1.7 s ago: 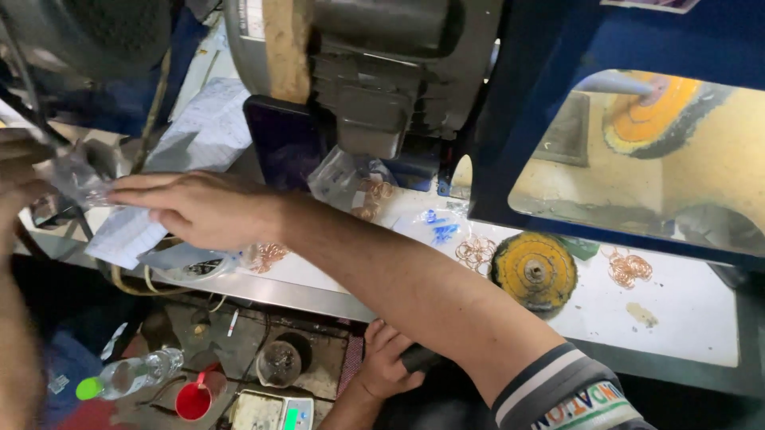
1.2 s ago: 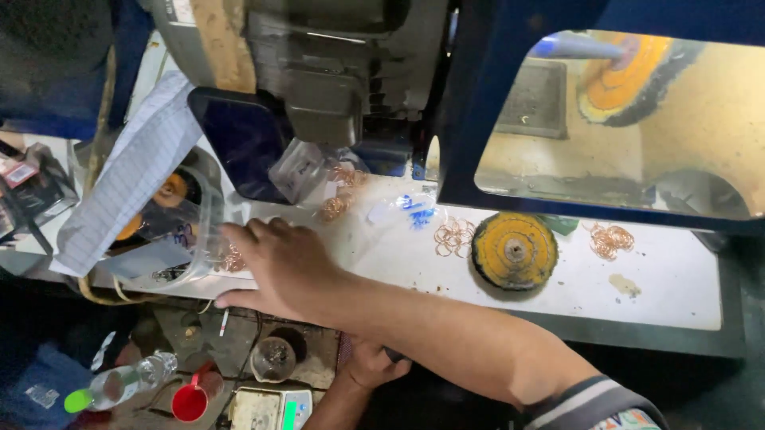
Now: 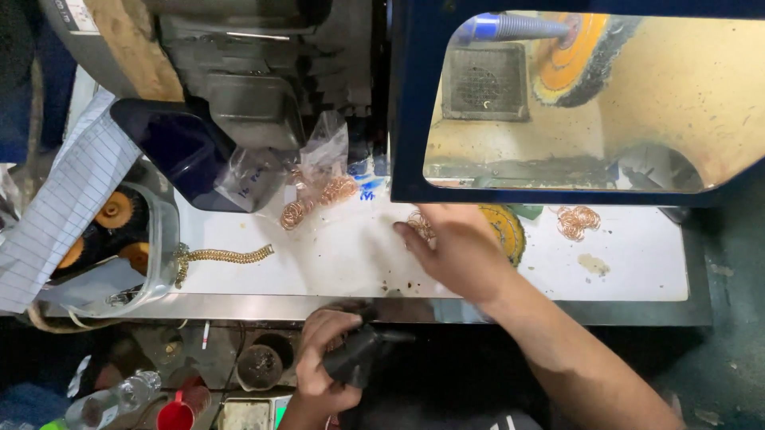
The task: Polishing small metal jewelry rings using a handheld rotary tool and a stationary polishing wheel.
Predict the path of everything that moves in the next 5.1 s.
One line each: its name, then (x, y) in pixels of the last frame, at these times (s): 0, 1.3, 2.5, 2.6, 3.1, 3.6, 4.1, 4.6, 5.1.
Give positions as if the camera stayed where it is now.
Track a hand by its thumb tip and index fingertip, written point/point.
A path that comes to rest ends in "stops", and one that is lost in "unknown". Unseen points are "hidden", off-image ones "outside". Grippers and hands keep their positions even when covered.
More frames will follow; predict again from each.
small bunch of copper rings: hidden hidden hidden (594, 226) (609, 236) (498, 245) (508, 250) (503, 255) (497, 262)
left hand: (356, 359)/(354, 320) (384, 302)/(375, 282) (495, 317)/(488, 283) (491, 312)/(460, 302) (489, 306)/(483, 282) (477, 294)/(461, 247) (476, 291)/(465, 246) (491, 282)/(495, 258) (500, 275)/(485, 246)
right hand: (397, 228)/(417, 232) (429, 358)/(425, 347) (597, 236)/(606, 215) (596, 231)/(599, 213) (607, 247)/(606, 224) (520, 256)/(516, 226) (515, 256)/(507, 244) (506, 281)/(502, 273) (506, 253)/(522, 231)

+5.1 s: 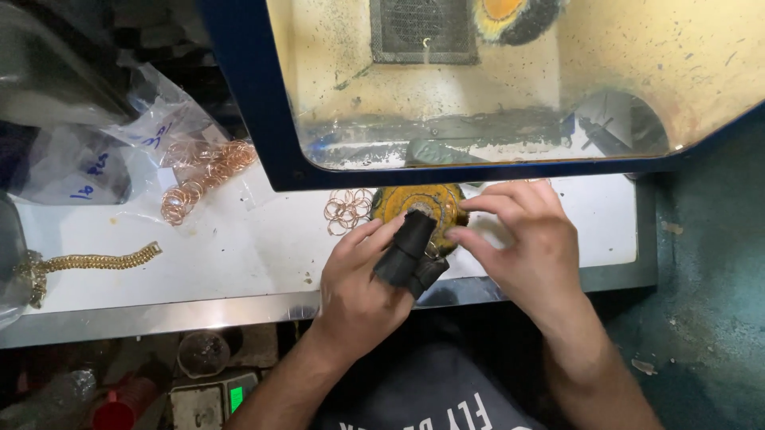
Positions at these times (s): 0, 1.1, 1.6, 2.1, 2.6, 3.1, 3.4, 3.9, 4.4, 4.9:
single copper ring: hidden (444, 210) (444, 210) (444, 210) (444, 210) (444, 210) (444, 210) (444, 210) (446, 210) (434, 254)
left hand: (437, 264)/(418, 232) (414, 274)/(426, 236) (417, 272)/(420, 253) (421, 282)/(411, 226) (419, 266)/(415, 241) (416, 269)/(423, 229) (406, 265)/(408, 241) (419, 259)/(426, 235) (423, 270)/(410, 252) (414, 266)/(413, 249)
right hand: (448, 232)/(464, 206) (455, 240)/(461, 222) (453, 214)/(455, 198) (433, 248)/(429, 243) (442, 240)/(436, 242) (446, 240)/(451, 239) (441, 248)/(438, 256) (452, 282)/(431, 261) (455, 232)/(451, 206) (436, 269)/(442, 254)

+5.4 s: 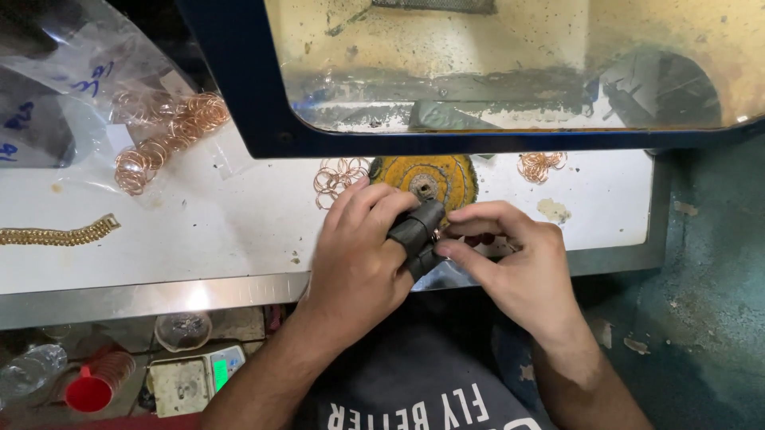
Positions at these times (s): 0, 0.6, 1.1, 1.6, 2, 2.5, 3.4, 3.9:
small bunch of copper rings: (436, 235) (438, 239) (438, 239) (440, 240) (441, 240) (440, 240) (446, 238) (454, 237)
handheld rotary tool: hidden hidden hidden hidden hidden (531, 290) (533, 212) (501, 236)
left hand: (411, 249)/(405, 241) (427, 243)/(416, 235) (439, 246)/(427, 224) (436, 250)/(413, 251) (445, 253)/(424, 234) (452, 255)/(435, 225) (460, 248)/(438, 222) (446, 240)/(431, 233)
right hand: (438, 246)/(452, 221) (445, 248)/(465, 211) (463, 229)/(494, 199) (463, 401)/(465, 380) (382, 344)/(380, 322) (541, 315)/(551, 288) (509, 224)/(548, 201) (475, 240)/(492, 215)

